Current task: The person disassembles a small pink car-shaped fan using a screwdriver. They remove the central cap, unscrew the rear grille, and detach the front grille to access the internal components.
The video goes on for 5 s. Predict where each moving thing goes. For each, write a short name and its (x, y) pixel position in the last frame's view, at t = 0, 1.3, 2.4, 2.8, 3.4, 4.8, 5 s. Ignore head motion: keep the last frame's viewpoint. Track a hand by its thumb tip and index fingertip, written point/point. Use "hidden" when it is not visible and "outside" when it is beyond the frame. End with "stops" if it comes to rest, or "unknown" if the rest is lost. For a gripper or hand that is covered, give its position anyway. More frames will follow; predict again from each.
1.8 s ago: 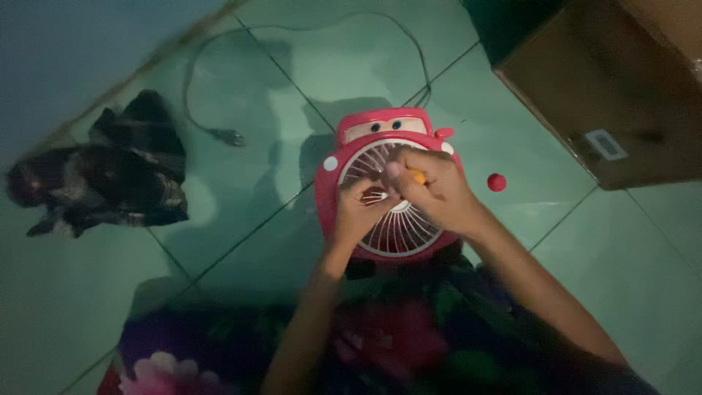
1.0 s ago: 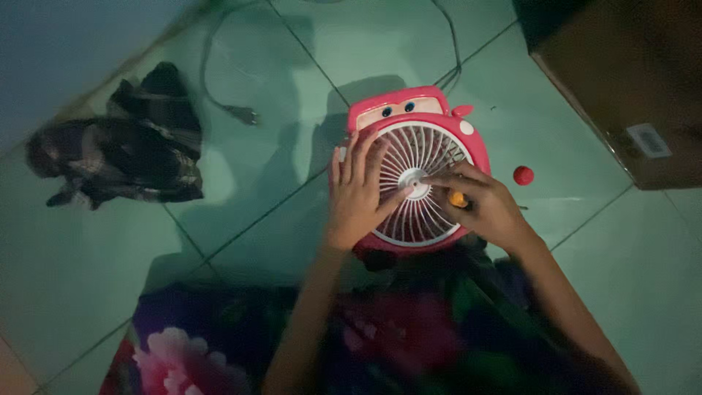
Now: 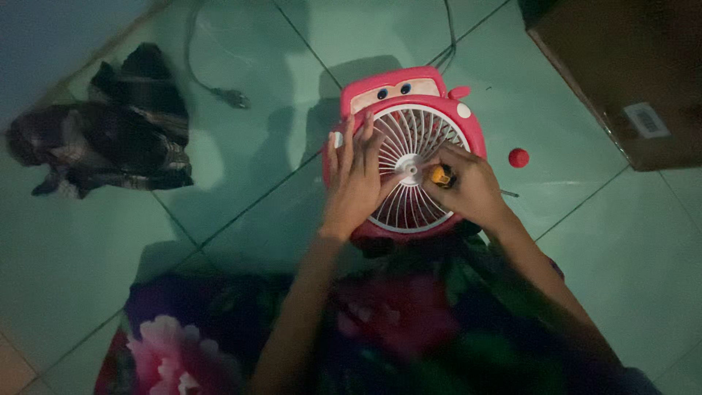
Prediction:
black and orange screwdriver: (448, 178) (459, 143) (452, 157) (440, 161) (454, 151) (464, 145) (452, 138)
left hand: (406, 177)/(382, 130) (407, 180)/(387, 132) (417, 201)/(404, 171) (415, 196)/(399, 170) (411, 184)/(401, 169) (417, 189)/(409, 164) (410, 180)/(409, 167)
right hand: (425, 182)/(429, 166) (448, 145)/(473, 115) (418, 142)/(463, 131) (449, 166)/(432, 137) (427, 160)/(469, 130) (445, 135)/(470, 112) (472, 142)/(464, 104)

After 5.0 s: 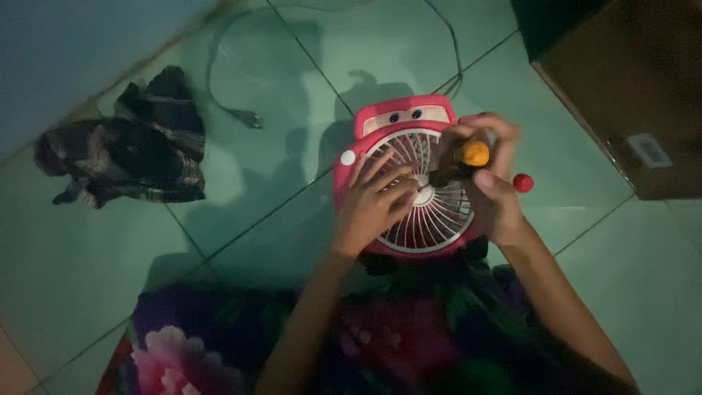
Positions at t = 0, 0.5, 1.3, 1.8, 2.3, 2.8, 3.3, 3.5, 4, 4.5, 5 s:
black and orange screwdriver: hidden (501, 177) (506, 196) (508, 198) hidden (529, 197) (515, 199) (502, 212) stops
round red cap: (523, 183) (523, 183) (523, 183) (523, 183) (523, 183) (523, 183) (523, 183) (529, 179) (555, 162) (420, 206) (405, 201)
left hand: (413, 201)/(412, 188) (400, 201)/(416, 202) (412, 201)/(405, 183) (381, 182)/(366, 190) (381, 188)/(368, 191) (379, 185)/(366, 190) (377, 187)/(366, 188) (377, 187)/(367, 190) (379, 188)/(374, 178) (386, 194)/(375, 205) (368, 185)/(372, 206)
right hand: (473, 171)/(466, 134) (446, 176)/(479, 153) (438, 163)/(470, 141) (436, 181)/(479, 153) (607, 183)/(553, 166) (519, 168)/(517, 179) (478, 193)/(497, 169) (505, 186)/(536, 170) (529, 168)/(536, 162) (421, 208)/(429, 177) (414, 212)/(419, 182)

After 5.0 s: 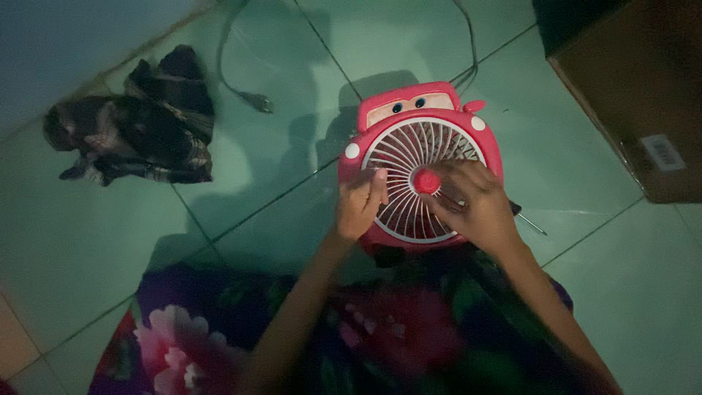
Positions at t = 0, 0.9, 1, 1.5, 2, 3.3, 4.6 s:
left hand: (380, 173)/(382, 195) (411, 193)/(414, 168) (410, 195)/(412, 169) (407, 189)/(412, 167) stops
right hand: (426, 203)/(433, 171) (428, 199)/(430, 170) (427, 199)/(427, 172) (414, 194)/(447, 172) (428, 203)/(424, 171) (429, 206)/(434, 190) (422, 206)/(429, 176)

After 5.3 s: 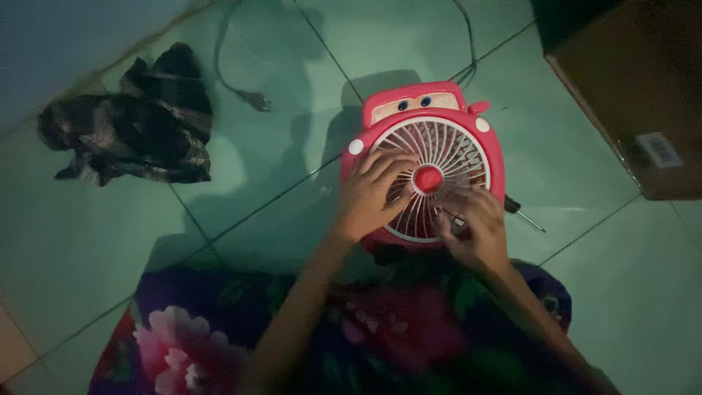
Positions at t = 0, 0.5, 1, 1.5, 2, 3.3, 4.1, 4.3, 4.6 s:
right hand: (440, 216)/(438, 201) (428, 205)/(426, 167) (435, 199)/(434, 182) (441, 227)/(440, 222) (445, 196)/(446, 160) (428, 197)/(438, 169) (435, 197)/(426, 172) (433, 202)/(423, 174) (425, 197)/(433, 166)

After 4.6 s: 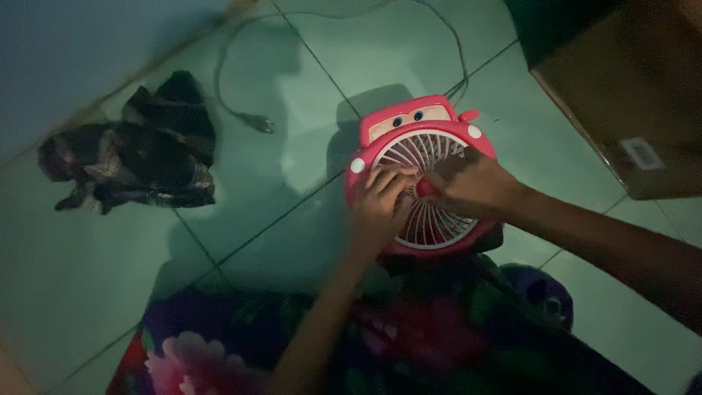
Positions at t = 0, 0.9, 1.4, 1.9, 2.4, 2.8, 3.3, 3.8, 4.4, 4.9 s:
pink car-shaped fan: (423, 179) (423, 179) (429, 183) (435, 187) (432, 184) (432, 185) (432, 194) (425, 183) stops
round red cap: (426, 188) (430, 191) (422, 196) (432, 195) (431, 193) (433, 192) (436, 200) (429, 190) stops
left hand: (405, 196)/(410, 184) (403, 193)/(406, 181) (389, 179)/(389, 158) (400, 172)/(396, 163) (396, 180)/(384, 181) (424, 228)/(404, 222) (408, 198)/(405, 160) (417, 197)/(405, 162) (417, 194)/(401, 163) (412, 197)/(396, 167)
right hand: (430, 206)/(436, 176) (443, 207)/(422, 175) (436, 207)/(426, 187) (436, 211)/(438, 186) (431, 207)/(438, 182) (433, 206)/(441, 177) (440, 219)/(436, 177) (441, 208)/(434, 180) (435, 211)/(443, 185) (422, 193)/(435, 182)

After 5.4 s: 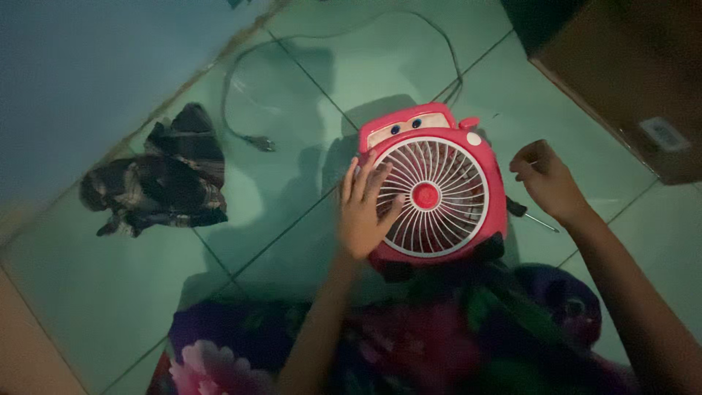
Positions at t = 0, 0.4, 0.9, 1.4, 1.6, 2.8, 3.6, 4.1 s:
pink car-shaped fan: (426, 187) (426, 187) (424, 191) (405, 159) (403, 103) (394, 158) (384, 157) (391, 152)
round red cap: (426, 195) (426, 195) (425, 199) (404, 185) (402, 143) hidden hidden hidden
left hand: (403, 198)/(388, 165) (405, 197)/(389, 166) (377, 138)/(369, 134) (355, 110)/(334, 92) (358, 106)/(336, 68) (374, 224)/(373, 214) (419, 141)/(379, 94) (421, 167)/(369, 111)
right hand: (518, 162)/(519, 159) (486, 120)/(498, 114) (467, 129)/(468, 129) (476, 109)/(468, 100) (481, 93)/(483, 77) (448, 204)/(451, 185) (514, 135)/(517, 123) (510, 119)/(509, 113)

